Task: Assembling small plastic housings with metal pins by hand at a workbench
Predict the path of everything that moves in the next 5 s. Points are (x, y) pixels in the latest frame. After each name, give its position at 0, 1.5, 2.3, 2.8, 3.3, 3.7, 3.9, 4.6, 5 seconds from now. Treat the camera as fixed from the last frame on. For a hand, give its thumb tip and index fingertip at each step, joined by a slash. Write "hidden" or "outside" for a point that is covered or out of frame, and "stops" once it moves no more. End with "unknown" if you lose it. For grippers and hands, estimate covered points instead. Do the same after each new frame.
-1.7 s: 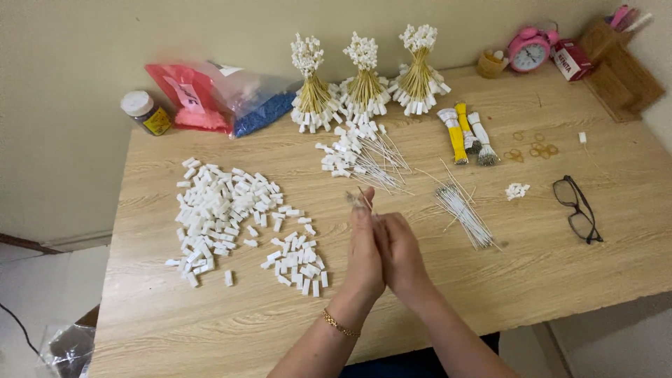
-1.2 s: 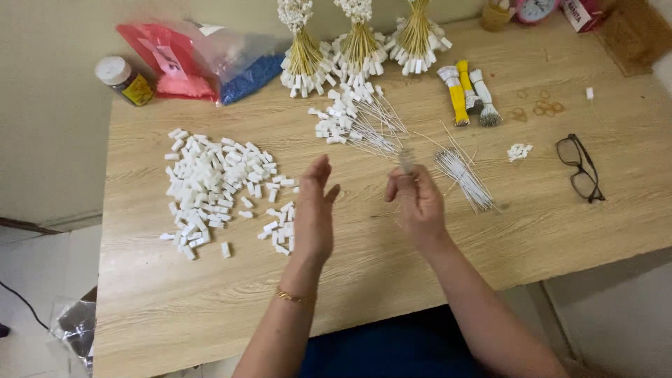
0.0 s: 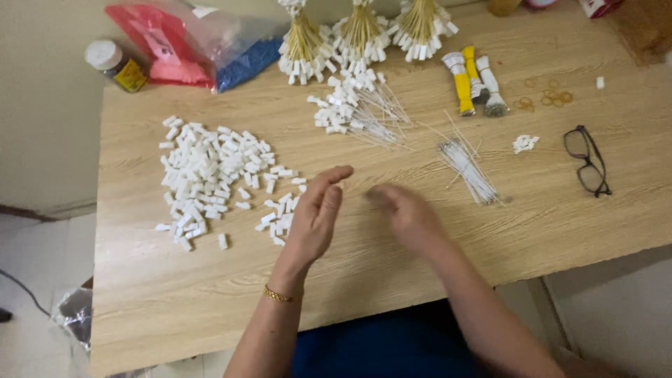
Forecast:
bundle of white wires with metal pins: (380, 200) (392, 196) (388, 196) (384, 197) (380, 219) (385, 211) (387, 203) (386, 208) (386, 210)
small white plastic housing: hidden hidden hidden hidden hidden hidden (294, 180) (360, 209) (356, 214)
left hand: (339, 188)/(353, 171) (382, 211)/(385, 205) unknown
right hand: (374, 203)/(369, 198) (384, 200)/(390, 201) unknown

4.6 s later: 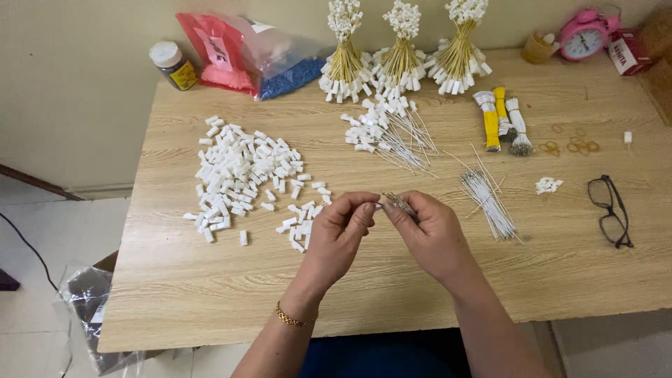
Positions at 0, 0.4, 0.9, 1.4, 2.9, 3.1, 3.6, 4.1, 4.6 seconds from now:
bundle of white wires with metal pins: (402, 207) (401, 209) (397, 214) (392, 215) (393, 207) (400, 199) (409, 201) (415, 206) (419, 211)
small white plastic housing: (377, 205) (372, 211) (360, 208) (362, 211) (374, 204) (380, 202) stops
left hand: (370, 204)/(377, 197) (362, 202)/(371, 206) (346, 194)/(361, 200) (348, 195)/(361, 204) (342, 192)/(340, 189) (323, 191)/(325, 183) (331, 195)/(331, 191) (381, 208)/(381, 194) (372, 205)/(371, 187)
right hand: (388, 203)/(386, 211) (386, 213)/(388, 213) (383, 217)/(387, 214) (383, 218)/(385, 216) (393, 215)/(391, 213) (400, 201)/(397, 202) (398, 197)/(398, 197) (396, 205)/(396, 206) (397, 212)/(398, 207)

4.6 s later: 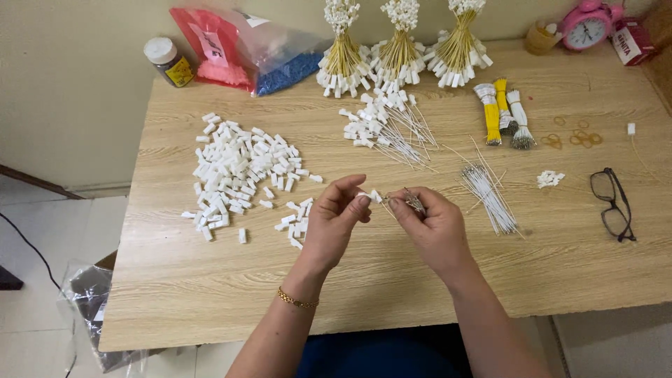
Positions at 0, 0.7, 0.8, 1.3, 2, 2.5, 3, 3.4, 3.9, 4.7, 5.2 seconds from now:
bundle of white wires with metal pins: (414, 204) (404, 207) (403, 209) (398, 203) (414, 197) (428, 192) (412, 198) (409, 199) (400, 200) (397, 203) (393, 201)
small white plastic housing: (316, 178) (316, 178) (316, 178) (316, 178) (316, 178) (335, 180) (353, 182) (365, 188) (363, 188) (372, 191) (369, 192)
left hand: (366, 198)/(365, 180) (365, 204)/(366, 190) (367, 205)/(369, 191) (373, 206)/(373, 191) (381, 208)/(380, 199) (324, 198)/(322, 176) (350, 183)/(352, 171) (360, 188)/(366, 175) (358, 182)/(362, 172) (365, 191)/(367, 176) (365, 194)/(366, 179)
right hand: (392, 205)/(392, 200) (385, 207)/(390, 206) (385, 208)/(388, 206) (391, 200)/(392, 204) (408, 192)/(404, 198) (421, 187)/(421, 186) (398, 198)/(399, 194) (394, 200)/(393, 200) (387, 203)/(390, 201) (389, 204)/(394, 205) (386, 204)/(387, 201)

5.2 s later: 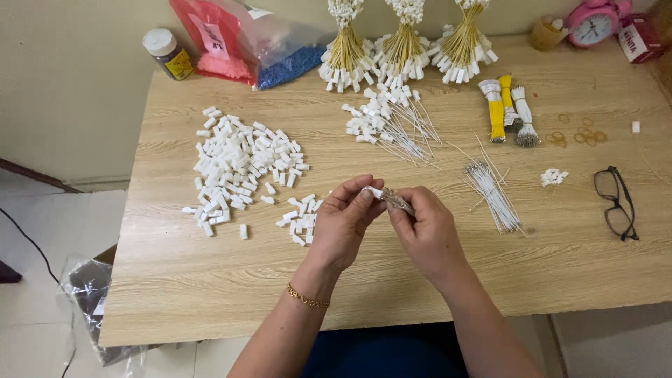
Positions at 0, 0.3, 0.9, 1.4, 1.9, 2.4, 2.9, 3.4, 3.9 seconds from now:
bundle of white wires with metal pins: (399, 202) (394, 206) (398, 205) (424, 188) (400, 194) (400, 196) (410, 199) (403, 200) (401, 201)
small white plastic housing: (374, 192) (375, 196) (379, 202) (375, 206) stops
small white plastic housing: hidden (334, 197) (334, 197) hidden hidden hidden (372, 191) stops
left hand: (369, 194)/(370, 179) (374, 197)/(374, 184) (383, 201)/(384, 191) (352, 196)/(347, 182) (366, 194)/(368, 185) (378, 198)/(381, 197) (368, 192)/(373, 182) (361, 187)/(367, 181) (362, 188)/(368, 184)
right hand: (391, 205)/(393, 202) (393, 211)/(395, 205) (399, 210)/(400, 208) (418, 189)/(417, 191) (398, 196)/(391, 206) (395, 194)/(392, 215) (393, 198)/(393, 201) (390, 196)/(388, 204) (387, 200)/(390, 204)

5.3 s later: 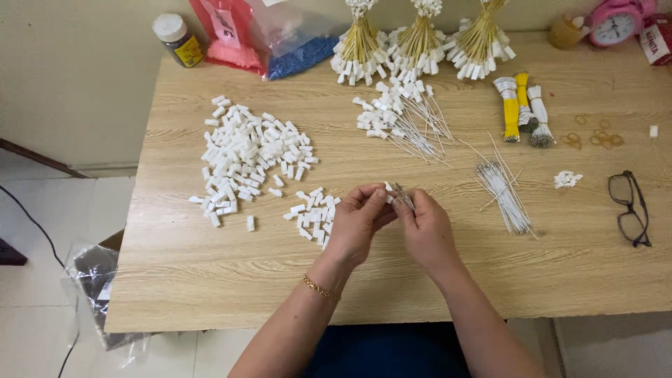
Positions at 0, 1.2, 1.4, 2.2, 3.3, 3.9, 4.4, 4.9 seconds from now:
bundle of white wires with metal pins: (403, 198) (412, 190) (409, 191) (417, 196) (414, 198) (416, 196) (410, 201) (406, 202)
small white plastic housing: (388, 197) (376, 192) stops
left hand: (383, 191)/(384, 187) (356, 182)/(352, 179) (379, 187)/(379, 181) (374, 183)/(382, 177) (378, 191)/(382, 176) (378, 194)/(382, 184) stops
right hand: (395, 197)/(395, 204) (404, 189)/(400, 192) (401, 191)/(400, 194) (396, 195)/(398, 193) (398, 195)/(400, 196) (405, 201)/(408, 199) (402, 205)/(405, 202) (397, 203)/(399, 202)

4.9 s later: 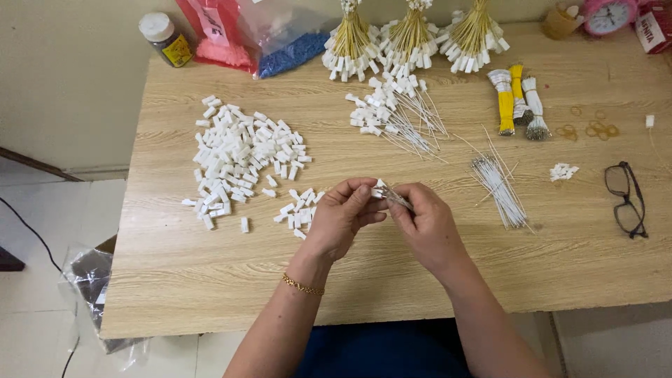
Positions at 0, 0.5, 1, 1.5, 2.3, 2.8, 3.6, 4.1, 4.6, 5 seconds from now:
bundle of white wires with metal pins: (398, 198) (391, 192) (405, 180) (397, 183) (398, 191) (407, 189) (399, 192) stops
left hand: (367, 188)/(374, 182) (370, 187)/(370, 179) (322, 194)/(317, 189) (341, 185)/(339, 178) (374, 187)/(376, 186) (362, 181)/(363, 173) (361, 183)/(367, 167) (364, 184)/(368, 175) (368, 188)/(364, 175) (371, 190)/(366, 175)
right hand: (389, 200)/(390, 198) (388, 199)/(389, 197) (400, 179)/(394, 182) (394, 186)/(393, 198) (383, 190)/(385, 193) (390, 190)/(391, 194) (388, 193)/(390, 204) (384, 195)/(389, 204) (391, 194)/(397, 205) (387, 196)/(395, 205)

